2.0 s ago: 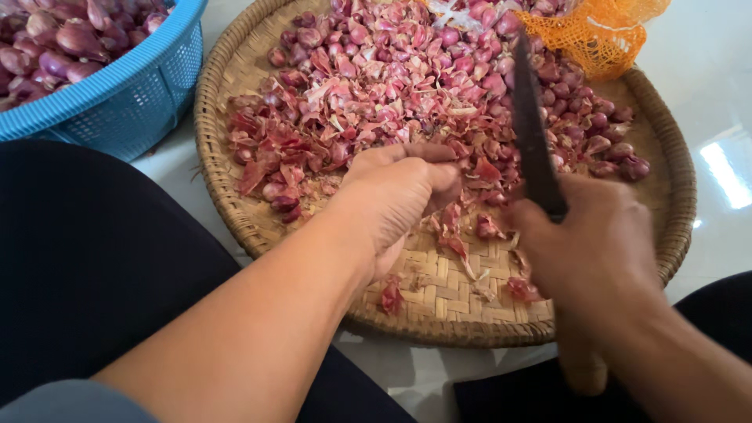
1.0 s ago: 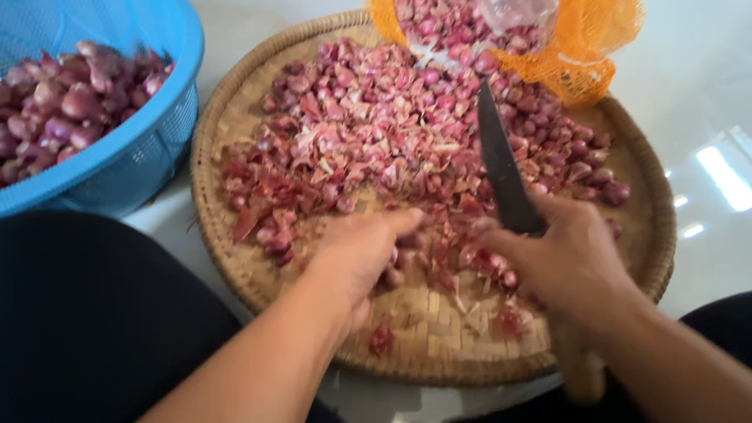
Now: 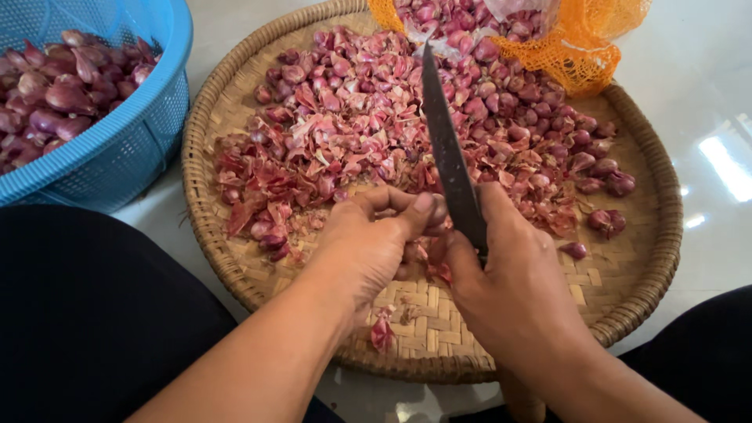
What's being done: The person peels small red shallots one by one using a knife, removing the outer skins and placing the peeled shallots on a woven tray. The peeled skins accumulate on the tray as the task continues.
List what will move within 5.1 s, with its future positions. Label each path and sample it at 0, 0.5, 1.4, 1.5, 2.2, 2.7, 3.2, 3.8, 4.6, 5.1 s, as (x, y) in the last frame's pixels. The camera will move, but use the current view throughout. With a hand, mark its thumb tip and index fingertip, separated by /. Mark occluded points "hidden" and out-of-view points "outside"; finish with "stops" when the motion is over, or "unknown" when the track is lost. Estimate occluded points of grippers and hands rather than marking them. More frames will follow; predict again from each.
wooden-handled knife: (475, 235) (483, 221) (487, 243) (486, 240) (501, 219) (480, 221) (543, 236) (522, 236) (499, 211) (475, 224)
left hand: (430, 199)/(430, 215) (446, 199)/(443, 212) (410, 206)/(417, 220) (419, 213)/(422, 223) (442, 206)/(436, 211) (452, 202)/(444, 214) (412, 175)/(412, 207) (464, 212)/(456, 228) (418, 177)/(418, 166) (441, 197)/(436, 194)
right hand: (455, 233)/(463, 212) (465, 222)/(474, 217) (453, 253)/(479, 253) (447, 247)/(472, 254) (463, 216)/(468, 231) (465, 227)/(479, 211) (529, 251)/(543, 250) (480, 235)/(487, 238) (466, 215)/(463, 215) (449, 227)/(475, 218)

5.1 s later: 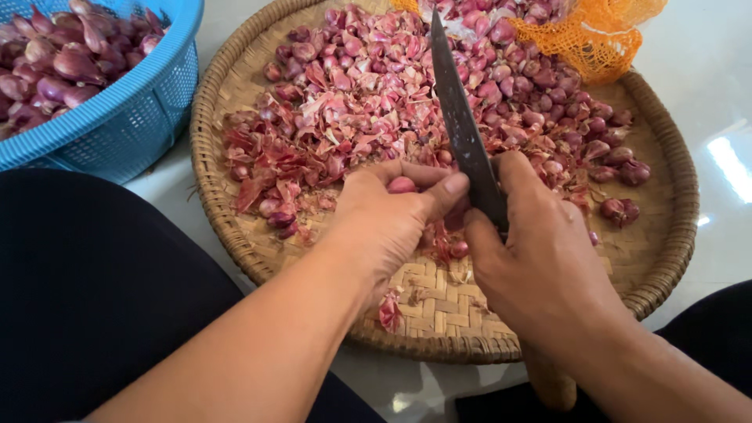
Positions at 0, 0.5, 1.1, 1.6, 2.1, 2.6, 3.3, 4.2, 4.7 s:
wooden-handled knife: (493, 209) (500, 227) (516, 233) (503, 229) (496, 223) (500, 236) (146, 66) (584, 204) (553, 211)
handful of peeled shallots: (402, 187) (427, 202) (421, 200) (414, 207) (428, 228) (405, 214) hidden hidden hidden
left hand: (458, 182)/(452, 180) (481, 217)/(458, 207) (438, 168)/(448, 188) (447, 201)/(441, 206) (450, 180)/(452, 229) (401, 170)/(421, 188) outside (363, 235)/(356, 188) (448, 221)/(448, 179)
right hand: (467, 211)/(493, 204) (473, 224)/(504, 221) (473, 212)/(467, 222) (447, 227)/(467, 238) (457, 218)/(461, 221) (473, 206)/(462, 238) outside/(85, 6) (550, 194)/(556, 237) (526, 202)/(528, 229)

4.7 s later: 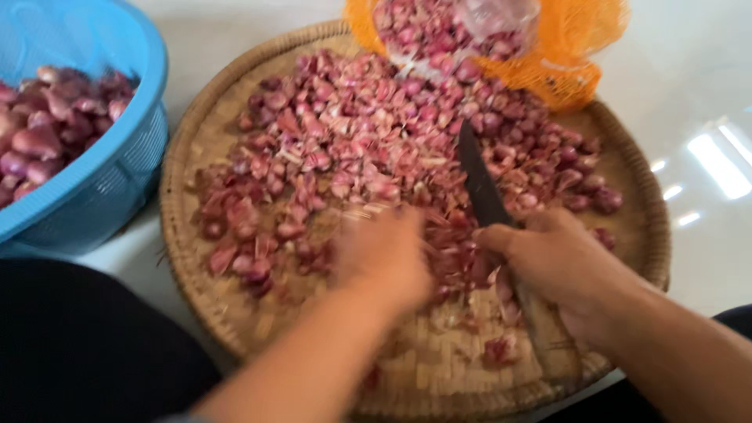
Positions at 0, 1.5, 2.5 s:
wooden-handled knife: (503, 241) (481, 236) (480, 216)
clump of papery shallot skins: (376, 176) (368, 239) (391, 320)
left hand: (405, 255)/(403, 211) (331, 223)/(336, 195) (406, 246)/(380, 213)
right hand: (476, 234)/(481, 260) (480, 250)/(460, 230) (441, 228)/(439, 222)

